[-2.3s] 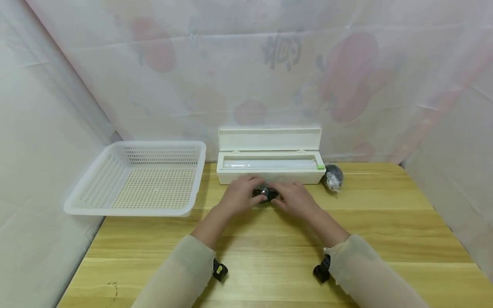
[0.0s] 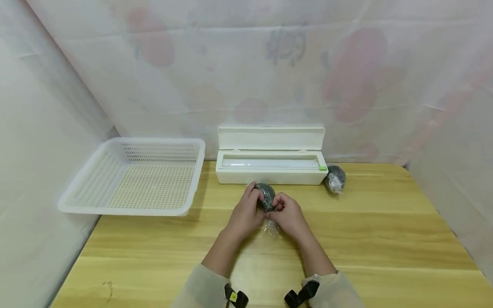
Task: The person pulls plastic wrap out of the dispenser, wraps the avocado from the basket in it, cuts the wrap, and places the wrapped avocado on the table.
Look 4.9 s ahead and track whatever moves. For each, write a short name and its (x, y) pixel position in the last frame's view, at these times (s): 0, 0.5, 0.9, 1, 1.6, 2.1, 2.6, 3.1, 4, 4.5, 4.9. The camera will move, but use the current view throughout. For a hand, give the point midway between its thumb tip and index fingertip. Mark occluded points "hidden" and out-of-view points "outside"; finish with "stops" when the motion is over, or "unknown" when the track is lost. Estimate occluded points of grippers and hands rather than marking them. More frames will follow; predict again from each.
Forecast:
dark avocado in plastic wrap: (265, 197) (264, 194) (263, 193) (262, 193) (263, 195) (262, 197) (264, 201) (266, 202) (269, 211) (269, 207) (269, 207)
left hand: (272, 210) (271, 209) (270, 208) (269, 208) (276, 199) (274, 203) (279, 210) (277, 210) (277, 205) (274, 201) (268, 200)
right hand: (278, 213) (281, 207) (279, 207) (278, 207) (276, 208) (272, 213) (278, 204) (282, 191) (289, 192) (285, 197) (286, 202)

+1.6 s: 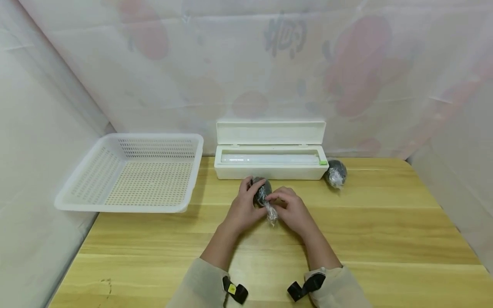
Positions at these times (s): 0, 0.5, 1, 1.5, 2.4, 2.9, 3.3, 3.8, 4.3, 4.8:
dark avocado in plastic wrap: (262, 192) (261, 193) (263, 197) (266, 198) (269, 207) (269, 203) (269, 203) (266, 204) (264, 205) (262, 208)
left hand: (275, 195) (273, 200) (278, 206) (276, 206) (277, 201) (274, 197) (268, 196) (279, 204) (276, 200) (276, 207)
right hand: (275, 204) (272, 209) (278, 200) (282, 187) (289, 188) (284, 193) (285, 198) (278, 204) (275, 205) (270, 201)

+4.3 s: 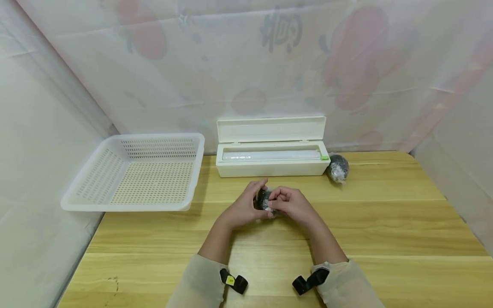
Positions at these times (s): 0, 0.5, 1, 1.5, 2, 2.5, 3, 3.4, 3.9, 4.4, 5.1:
dark avocado in plastic wrap: (266, 202) (265, 204) (263, 205) (264, 207) (264, 205) (263, 206) (264, 203) (267, 204) (268, 203) (267, 193) (267, 187)
left hand: (278, 196) (278, 204) (274, 200) (275, 203) (275, 202) (270, 198) (262, 194) (266, 201) (268, 200) (267, 189) (265, 186)
right hand: (277, 202) (272, 197) (277, 196) (278, 203) (283, 192) (281, 193) (283, 199) (285, 199) (283, 196) (287, 188) (290, 185)

